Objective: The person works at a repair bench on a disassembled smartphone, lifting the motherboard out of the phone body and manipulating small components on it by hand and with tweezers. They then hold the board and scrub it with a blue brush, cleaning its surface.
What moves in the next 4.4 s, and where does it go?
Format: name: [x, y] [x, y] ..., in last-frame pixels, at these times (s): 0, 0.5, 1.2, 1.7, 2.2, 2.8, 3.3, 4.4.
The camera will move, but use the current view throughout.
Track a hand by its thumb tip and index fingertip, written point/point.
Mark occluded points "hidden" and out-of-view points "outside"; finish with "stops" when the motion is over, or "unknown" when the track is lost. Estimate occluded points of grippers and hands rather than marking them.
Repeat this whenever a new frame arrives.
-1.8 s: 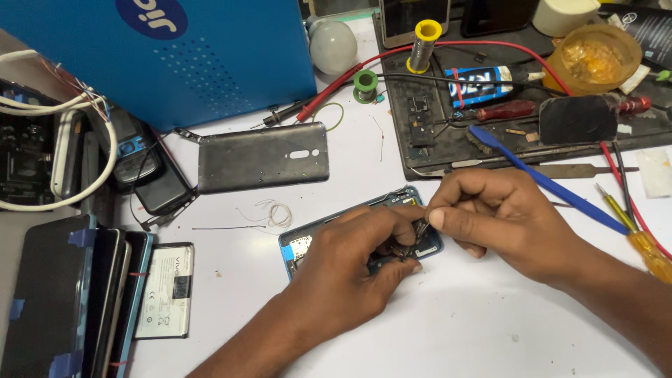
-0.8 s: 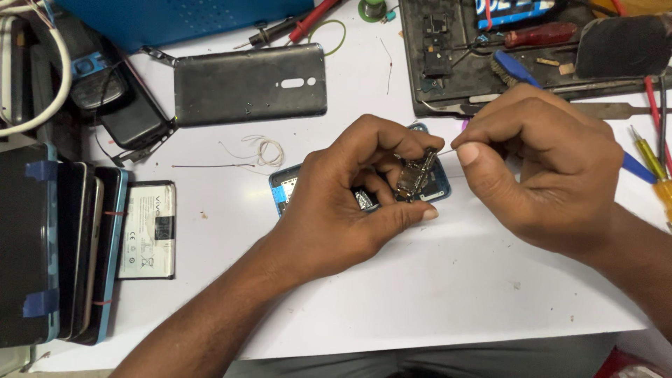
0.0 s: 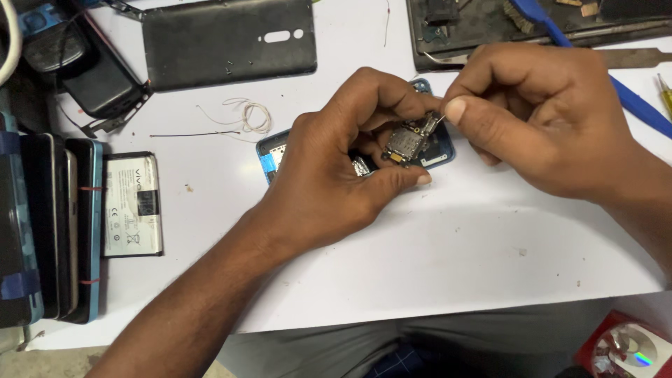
thin metal pin: [439, 122] [442, 125] [448, 110] [446, 113] [437, 116] [438, 125] [442, 130] [442, 119]
left hand: [429, 179]/[419, 113] [428, 176]/[416, 113] [430, 177]/[412, 109] [435, 181]/[408, 113] [434, 180]/[408, 112] [429, 181]/[406, 116] [425, 182]/[405, 114] [429, 183]/[401, 115]
right hand: [455, 112]/[460, 121] [462, 108]/[463, 122] [473, 94]/[483, 107] [464, 106]/[481, 110] [455, 114]/[468, 119] [457, 114]/[461, 126] [464, 114]/[467, 129] [462, 112]/[477, 122]

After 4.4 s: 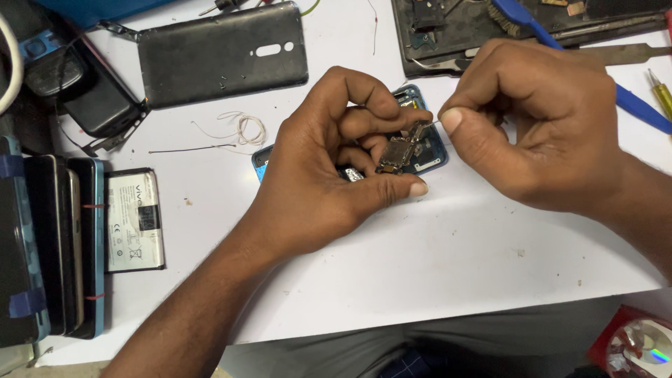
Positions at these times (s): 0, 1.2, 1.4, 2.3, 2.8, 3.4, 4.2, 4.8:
small dark circuit board: [402, 149] [390, 127] [331, 74] [303, 62] [318, 77] [318, 76] [363, 101] [406, 125]
thin metal pin: [433, 123] [440, 122] [438, 118] [423, 121] [423, 121] [423, 121] [452, 91] [466, 91]
left hand: [422, 187]/[390, 122] [407, 158]/[388, 107] [320, 63]/[327, 64] [295, 71]/[304, 20] [310, 75]/[310, 68] [301, 75]/[304, 68] outside/[180, 11] [393, 141]/[392, 119]
right hand: [452, 116]/[467, 125] [465, 109]/[467, 126] [464, 102]/[471, 121] [444, 110]/[457, 126] [442, 110]/[454, 124] [441, 111]/[455, 127] [482, 78]/[491, 71] [498, 88]/[500, 73]

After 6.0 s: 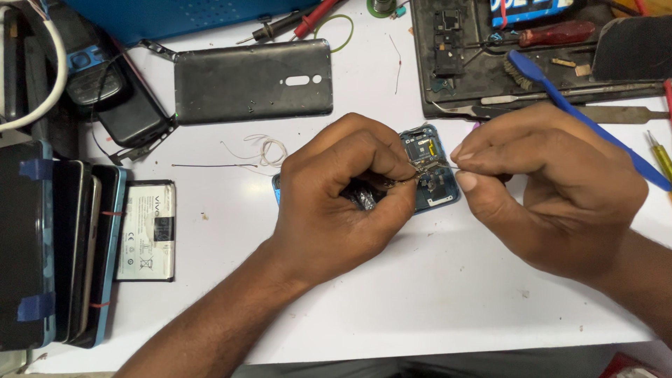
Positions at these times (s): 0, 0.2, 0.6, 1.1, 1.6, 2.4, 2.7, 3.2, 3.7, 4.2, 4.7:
thin metal pin: [450, 169] [448, 168] [439, 162] [439, 168] [432, 171] [440, 162] [433, 165] stops
right hand: [463, 176]/[474, 163] [461, 177]/[472, 164] [460, 171]/[463, 161] [455, 174]/[461, 167] [455, 174]/[455, 174] [458, 171]/[463, 164] [450, 175]/[458, 167] [449, 174]/[458, 169] [445, 175]/[457, 169] [449, 171]/[451, 171] [457, 165]/[454, 169]

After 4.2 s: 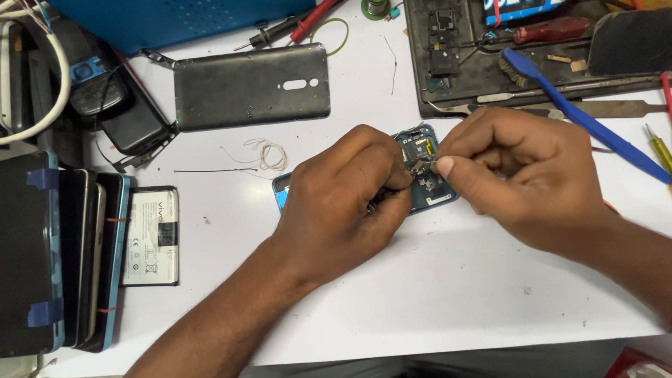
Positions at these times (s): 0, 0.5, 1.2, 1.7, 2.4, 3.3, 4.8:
right hand: [448, 170]/[450, 170] [455, 164]/[453, 167] [449, 179]/[452, 178] [453, 167]/[450, 171] [457, 160]/[460, 160] [444, 172]/[450, 169] [457, 157]/[444, 159]

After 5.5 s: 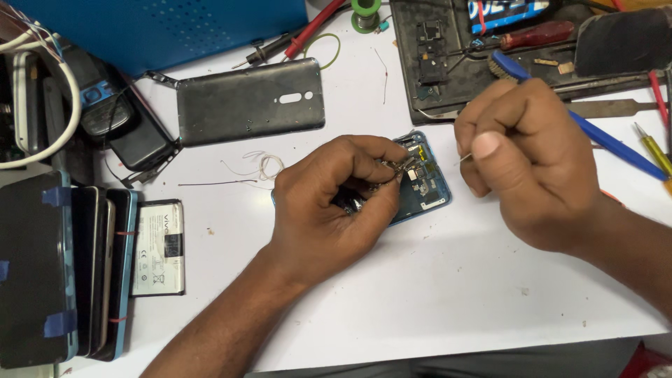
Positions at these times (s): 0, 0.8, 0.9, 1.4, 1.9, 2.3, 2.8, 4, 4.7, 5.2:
small dark circuit board: [397, 170] [404, 173] [404, 173] [411, 169] [408, 167] [413, 169] [366, 142] [305, 95] [391, 131] [449, 167]
thin metal pin: [463, 159] [426, 162] [426, 162] [424, 162] [423, 159] [426, 161] hidden hidden [367, 93] [367, 93]
left hand: [391, 179]/[381, 181] [397, 185]/[385, 184] [397, 185]/[384, 185] [395, 182]/[385, 183] [393, 176]/[387, 178] [396, 176]/[390, 172] [362, 145]/[358, 139] [330, 90]/[323, 47] [390, 135]/[387, 126] [419, 189]/[407, 110]
right hand: [486, 142]/[487, 145] [438, 173]/[446, 159] [437, 173]/[447, 159] [439, 171]/[444, 164] [439, 164]/[443, 162] [440, 162]/[439, 167] [475, 129]/[473, 144] [306, 72]/[307, 56] [450, 137]/[439, 92] [456, 186]/[463, 144]

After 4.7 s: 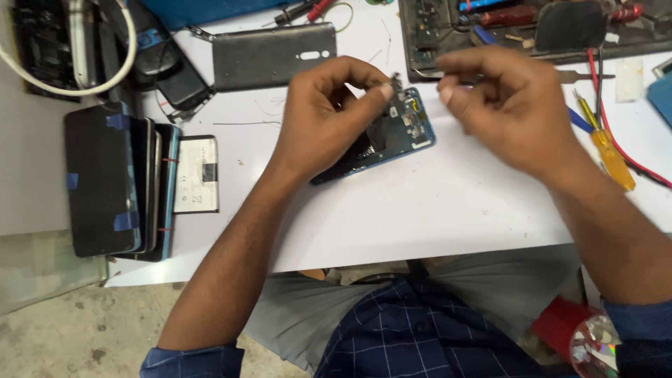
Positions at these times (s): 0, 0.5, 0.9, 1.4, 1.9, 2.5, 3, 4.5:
small dark circuit board: [393, 86] [434, 121] [436, 133] [415, 106] [398, 100] [410, 93] [410, 113] [402, 85]
blue toothbrush: [573, 118] [573, 118] [573, 118] [573, 118] [523, 73] [454, 119] [456, 126] [442, 143]
left hand: [392, 89]/[390, 83] [410, 139]/[405, 72] [403, 187]/[400, 96] [407, 106]/[399, 106] [384, 95]/[374, 104] [401, 115]/[384, 114] [414, 136]/[402, 56] [393, 110]/[389, 38]
right hand: [437, 92]/[431, 57] [440, 135]/[447, 103] [446, 142]/[455, 127] [479, 121]/[484, 107] [514, 69]/[523, 61] [455, 132]/[461, 120] [452, 141]/[456, 131] [449, 145]/[453, 140]

